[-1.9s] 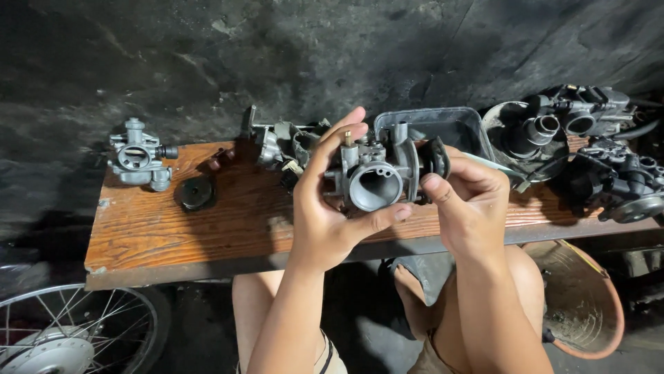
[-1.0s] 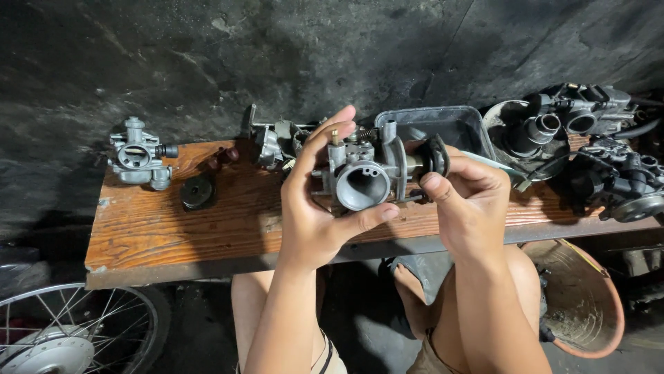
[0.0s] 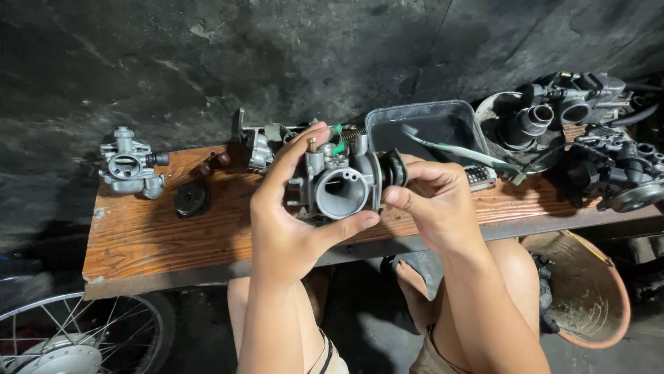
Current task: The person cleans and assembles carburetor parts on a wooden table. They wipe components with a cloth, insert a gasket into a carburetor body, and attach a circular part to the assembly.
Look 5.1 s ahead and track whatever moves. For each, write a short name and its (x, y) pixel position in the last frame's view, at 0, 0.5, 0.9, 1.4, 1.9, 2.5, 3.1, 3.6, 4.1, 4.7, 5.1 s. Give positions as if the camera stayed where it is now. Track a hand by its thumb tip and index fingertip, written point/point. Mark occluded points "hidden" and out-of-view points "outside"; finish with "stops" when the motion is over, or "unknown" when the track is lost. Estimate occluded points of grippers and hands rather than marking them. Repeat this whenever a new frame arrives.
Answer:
silver carburetor body with brass fitting: (339, 183) (325, 188) (328, 188) (332, 186) (336, 183) (337, 184) (338, 184) (329, 188) (346, 187) (335, 190) (331, 189)
black rubber diaphragm with slide: (393, 171) (387, 178) (394, 175) (399, 173) (403, 170) (408, 170) (408, 169) (403, 182) (409, 176) (405, 180) (405, 180)
left hand: (375, 220)/(324, 135) (358, 231)/(314, 136) (364, 228)/(320, 140) (367, 222)/(331, 142) (369, 223)/(332, 140) (369, 224)/(334, 142) (369, 226)/(334, 141) (356, 232)/(327, 144) (381, 225)/(339, 142) (372, 229)/(327, 137) (367, 231)/(322, 136)
right hand: (387, 199)/(388, 182) (378, 209)/(380, 187) (383, 205)/(391, 185) (389, 201)/(390, 178) (393, 198)/(399, 183) (396, 195)/(404, 188) (399, 199)/(403, 179) (391, 214)/(394, 194) (399, 204)/(404, 197) (393, 212)/(396, 195) (389, 215)/(392, 197)

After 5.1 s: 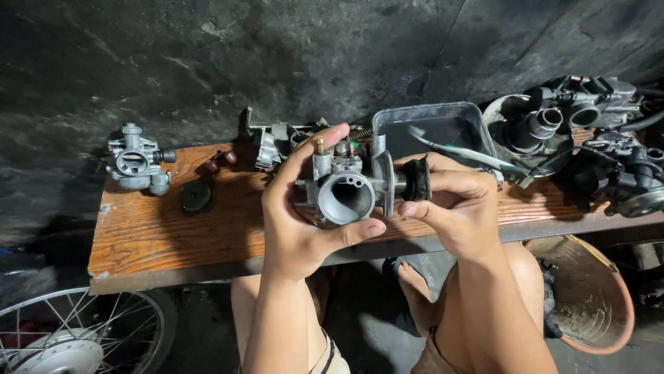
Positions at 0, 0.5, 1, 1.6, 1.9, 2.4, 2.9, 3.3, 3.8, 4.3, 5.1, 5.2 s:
silver carburetor body with brass fitting: (347, 186) (350, 190) (341, 179) (356, 177) (362, 183) (372, 187) (360, 174) (366, 171) (371, 173) stops
black rubber diaphragm with slide: (418, 180) (415, 182) (413, 180) (421, 179) (418, 174) (413, 182) (400, 179) (395, 180) (396, 186) (394, 188) (383, 184) (385, 185)
left hand: (382, 228)/(339, 133) (384, 232)/(344, 140) (368, 215)/(338, 134) (385, 214)/(345, 129) (396, 221)/(346, 133) (404, 228)/(361, 138) (374, 217)/(345, 132) (369, 211)/(349, 140) (372, 217)/(359, 146) (365, 219)/(356, 146) (351, 214)/(344, 144) (352, 215)/(346, 144)
right hand: (401, 214)/(405, 196) (402, 214)/(403, 198) (399, 208)/(401, 186) (411, 215)/(411, 188) (421, 207)/(410, 191) (434, 184)/(405, 201) (401, 222)/(385, 174) (404, 198)/(386, 184) (406, 184)/(416, 172) (414, 183)/(423, 179) (422, 180)/(410, 161) (419, 183)/(413, 164)

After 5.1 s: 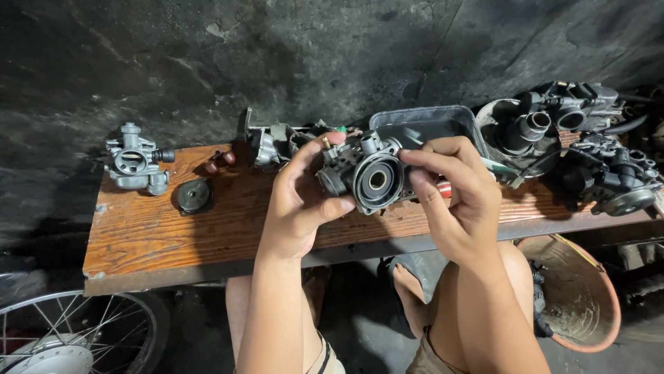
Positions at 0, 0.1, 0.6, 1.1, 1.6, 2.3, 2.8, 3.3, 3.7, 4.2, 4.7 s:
silver carburetor body with brass fitting: (363, 173) (364, 174) (370, 177) (364, 171) (358, 170) (362, 170) (361, 171) (365, 170) (374, 173) (384, 165) (384, 166)
black rubber diaphragm with slide: (379, 181) (380, 182) (390, 190) (384, 181) (376, 177) (381, 178) (379, 180) (378, 178) (389, 177) stops
left hand: (349, 210)/(341, 143) (350, 211)/(343, 143) (360, 217)/(353, 143) (355, 212)/(340, 136) (349, 209)/(334, 135) (352, 211)/(339, 135) (350, 210)/(337, 135) (351, 206)/(341, 132) (361, 197)/(351, 130) (379, 180)/(367, 148) (375, 171)/(370, 155)
right hand: (415, 177)/(404, 159) (413, 181)/(408, 162) (421, 186)/(422, 179) (418, 188)/(417, 182) (405, 196)/(408, 191) (407, 192)/(408, 185) (403, 197)/(406, 188) (426, 173)/(429, 143) (425, 164)/(393, 130) (433, 158)/(408, 125) (426, 160)/(406, 127)

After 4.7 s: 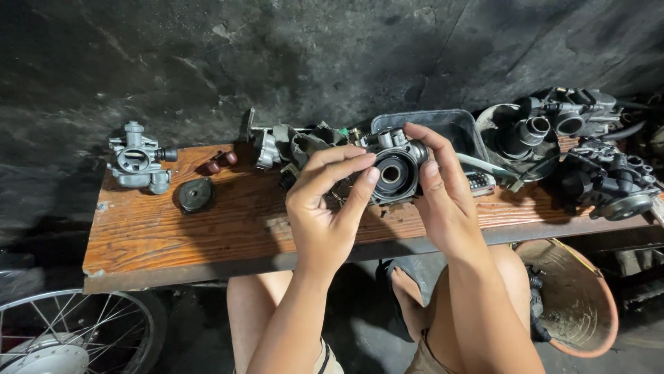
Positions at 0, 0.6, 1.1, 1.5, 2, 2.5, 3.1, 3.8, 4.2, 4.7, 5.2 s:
silver carburetor body with brass fitting: (388, 166) (387, 164) (384, 165) (384, 165) (387, 164) (387, 161) (384, 165) (383, 167) (383, 168) (354, 164) (228, 143)
black rubber diaphragm with slide: (391, 173) (391, 172) (387, 173) (386, 173) (390, 171) (390, 173) (385, 174) (383, 173) (383, 173) (360, 167) (218, 143)
gray cloth: (309, 141) (309, 141) (309, 141) (309, 141) (309, 141) (309, 141) (309, 141) (309, 141) (309, 141) (296, 127) (289, 119)
left hand: (380, 171)/(375, 155) (381, 173)/(376, 154) (374, 170)/(371, 156) (374, 170)/(371, 156) (405, 186)/(378, 144) (406, 188)/(399, 155) (403, 191)/(389, 146) (395, 196)/(381, 147) (396, 196)/(381, 147) (373, 201)/(340, 143) (228, 176)/(201, 134)
right hand: (429, 161)/(410, 128) (428, 159)/(409, 127) (408, 184)/(405, 125) (405, 186)/(405, 125) (415, 164)/(407, 121) (411, 164)/(405, 126) (409, 164)/(401, 129) (409, 195)/(399, 128) (406, 193)/(399, 127) (387, 189)/(381, 117) (305, 166)/(290, 121)

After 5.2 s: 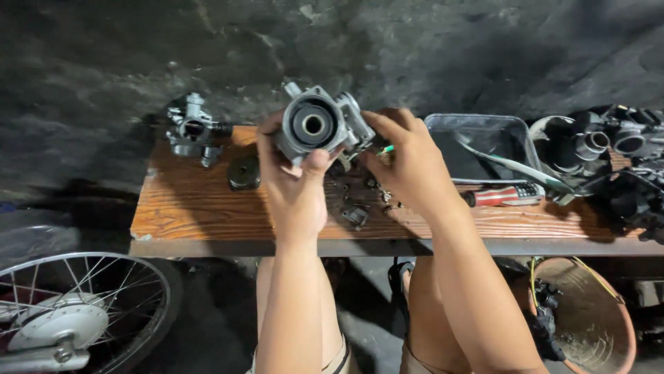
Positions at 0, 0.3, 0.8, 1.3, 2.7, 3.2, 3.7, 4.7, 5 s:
silver carburetor body with brass fitting: (322, 126) (321, 132) (312, 134) (316, 139) (398, 150) (410, 152) (402, 149) stops
black rubber diaphragm with slide: (312, 125) (317, 131) (323, 127) hidden (398, 156) (412, 157) (405, 153) (407, 158) (409, 158)
gray cloth: (372, 113) (368, 108) (344, 123) (336, 114) (324, 126) stops
left hand: (323, 155)/(292, 115) (352, 154)/(299, 123) (347, 140)/(301, 120) (350, 136)/(312, 122) (417, 180)/(379, 133) (429, 207)/(395, 131) (414, 176)/(386, 125) (405, 175)/(390, 132) (408, 175)/(393, 134)
right hand: (369, 160)/(363, 114) (385, 129)/(385, 119) (354, 132)/(356, 134) (342, 126)/(344, 115) (413, 187)/(422, 127) (424, 186)/(432, 134) (423, 175)/(424, 130) (424, 170)/(426, 137) (429, 161)/(428, 141)

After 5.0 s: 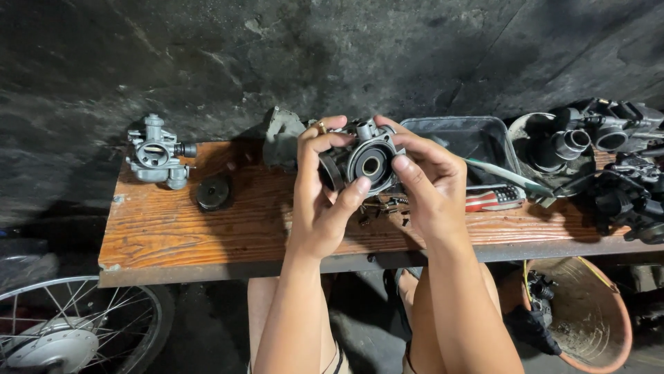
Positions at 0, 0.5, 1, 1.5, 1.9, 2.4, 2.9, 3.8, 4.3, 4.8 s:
silver carburetor body with brass fitting: (363, 161) (300, 136) (279, 138) (275, 179) (286, 180) (328, 157) (361, 167) (343, 179) (291, 187) (311, 183)
black rubber diaphragm with slide: (370, 165) (290, 140) (268, 138) (270, 182) (287, 184) (330, 158) (373, 168) (350, 175) (289, 184) (317, 170)
long coil spring: hidden (376, 143) (376, 143) (399, 143) (417, 144) (439, 145) (421, 165) (362, 184) (298, 178) (326, 164)
left hand: (367, 186)/(351, 142) (280, 163)/(264, 131) (260, 160)/(238, 128) (265, 191)/(248, 165) (283, 193)/(270, 165) (327, 170)/(310, 142) (374, 183)/(352, 156) (350, 196)/(332, 169) (267, 202)/(271, 183) (225, 196)/(202, 178)
right hand: (395, 165)/(392, 144) (465, 126)/(452, 118) (394, 161)/(384, 144) (376, 137)/(367, 143) (372, 132)/(367, 136) (413, 147)/(419, 136) (443, 169)/(458, 172) (370, 196)/(390, 170) (272, 221)/(300, 147) (305, 203)/(335, 144)

